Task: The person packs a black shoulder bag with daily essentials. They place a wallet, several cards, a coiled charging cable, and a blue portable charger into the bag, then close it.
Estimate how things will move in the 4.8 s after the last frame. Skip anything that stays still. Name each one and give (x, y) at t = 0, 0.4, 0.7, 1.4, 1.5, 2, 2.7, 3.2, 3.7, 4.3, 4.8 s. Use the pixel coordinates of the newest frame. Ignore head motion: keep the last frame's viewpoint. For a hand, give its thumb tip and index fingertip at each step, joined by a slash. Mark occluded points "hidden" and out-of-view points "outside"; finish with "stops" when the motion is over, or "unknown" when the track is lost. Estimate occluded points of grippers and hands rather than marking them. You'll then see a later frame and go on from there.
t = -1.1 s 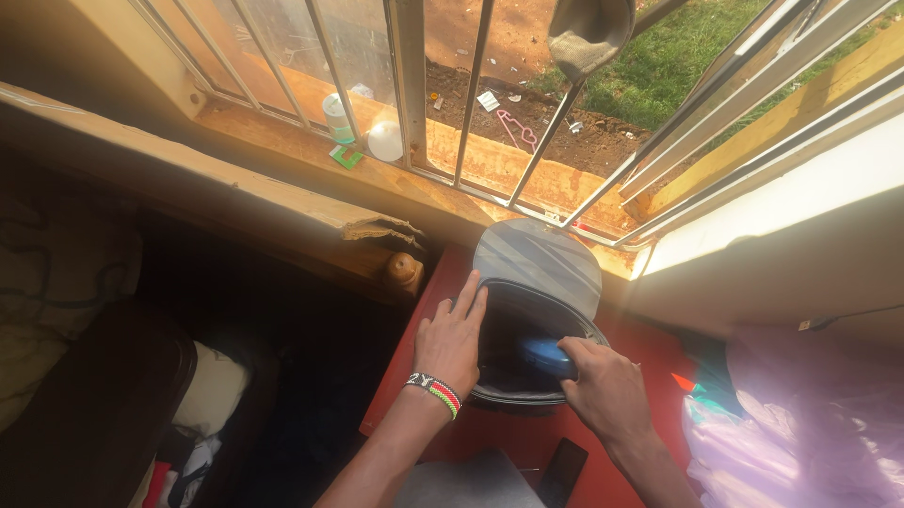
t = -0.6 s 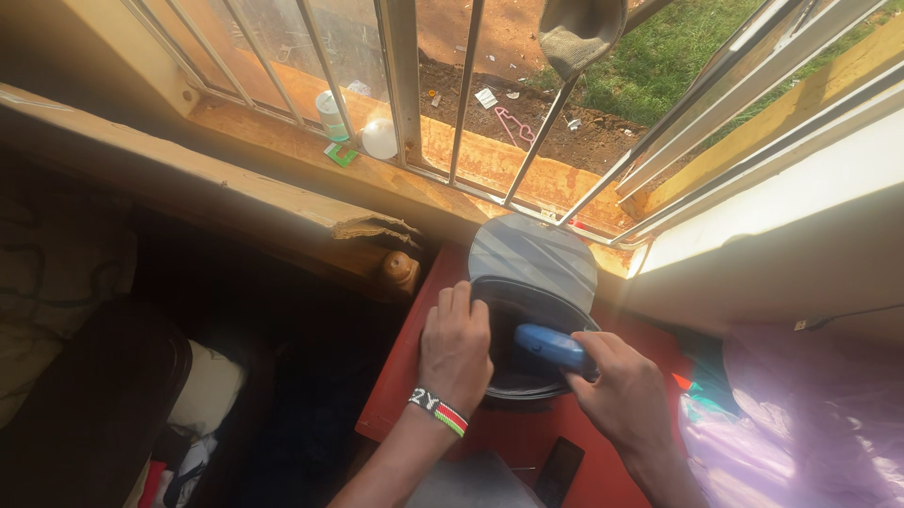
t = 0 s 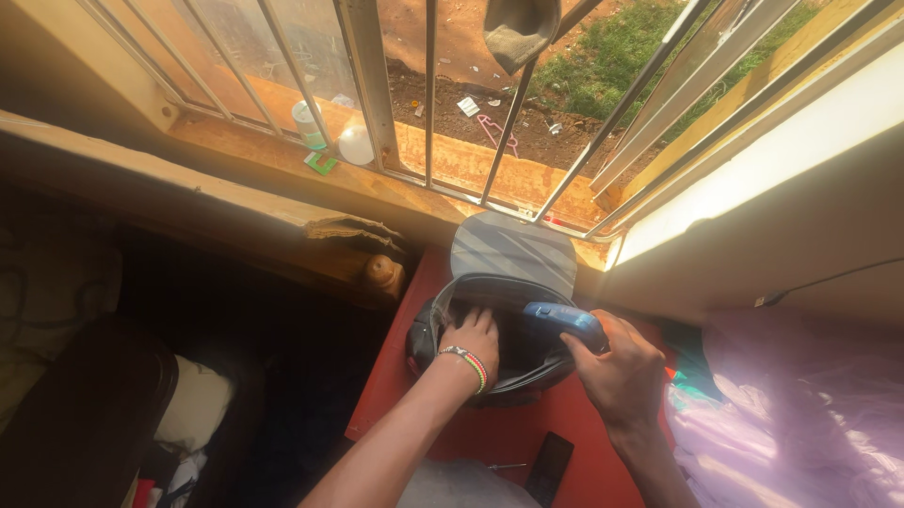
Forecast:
blue portable charger: (565, 322) (572, 329) (571, 326) (512, 321) (500, 315) (484, 318) (500, 326) (518, 323) hidden hidden hidden
left hand: (486, 364)/(490, 320) (491, 344)/(496, 311) (483, 345)/(487, 303) (479, 372)/(477, 361) (479, 375)/(477, 364) (479, 374)/(478, 368) (457, 327)/(435, 313) (421, 341)/(419, 349) (430, 315)/(422, 337) (443, 322)/(434, 344) (440, 315)/(427, 314)
right hand: (567, 335)/(592, 311) (578, 343)/(601, 318) (578, 343)/(603, 319) (520, 337)/(534, 305) (505, 334)/(516, 302) (490, 332)/(490, 303) (538, 341)/(541, 319) (525, 343)/(537, 329) (455, 344)/(463, 329) (448, 333)/(444, 344) (454, 347)/(454, 343)

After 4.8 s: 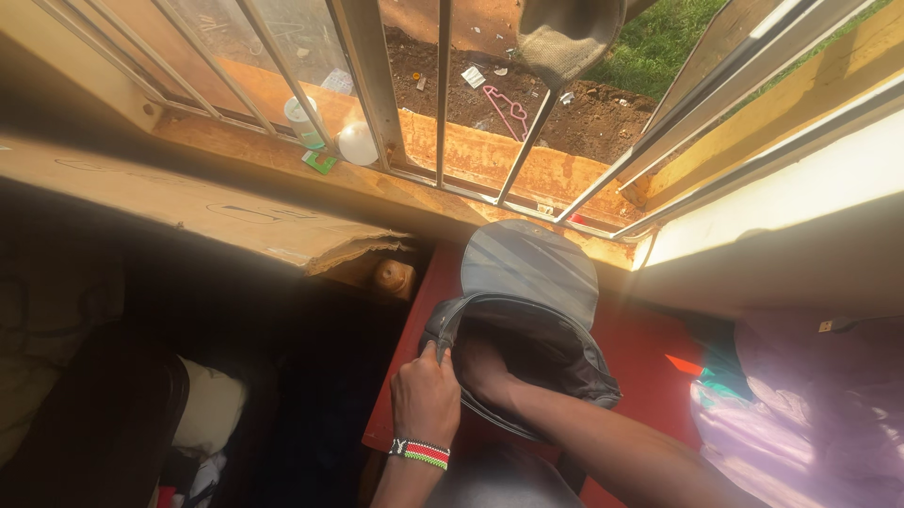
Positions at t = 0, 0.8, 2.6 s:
left hand: (448, 349)/(434, 345) (457, 377)/(435, 378) unknown
right hand: (463, 358)/(462, 354) (458, 363)/(461, 361) outside

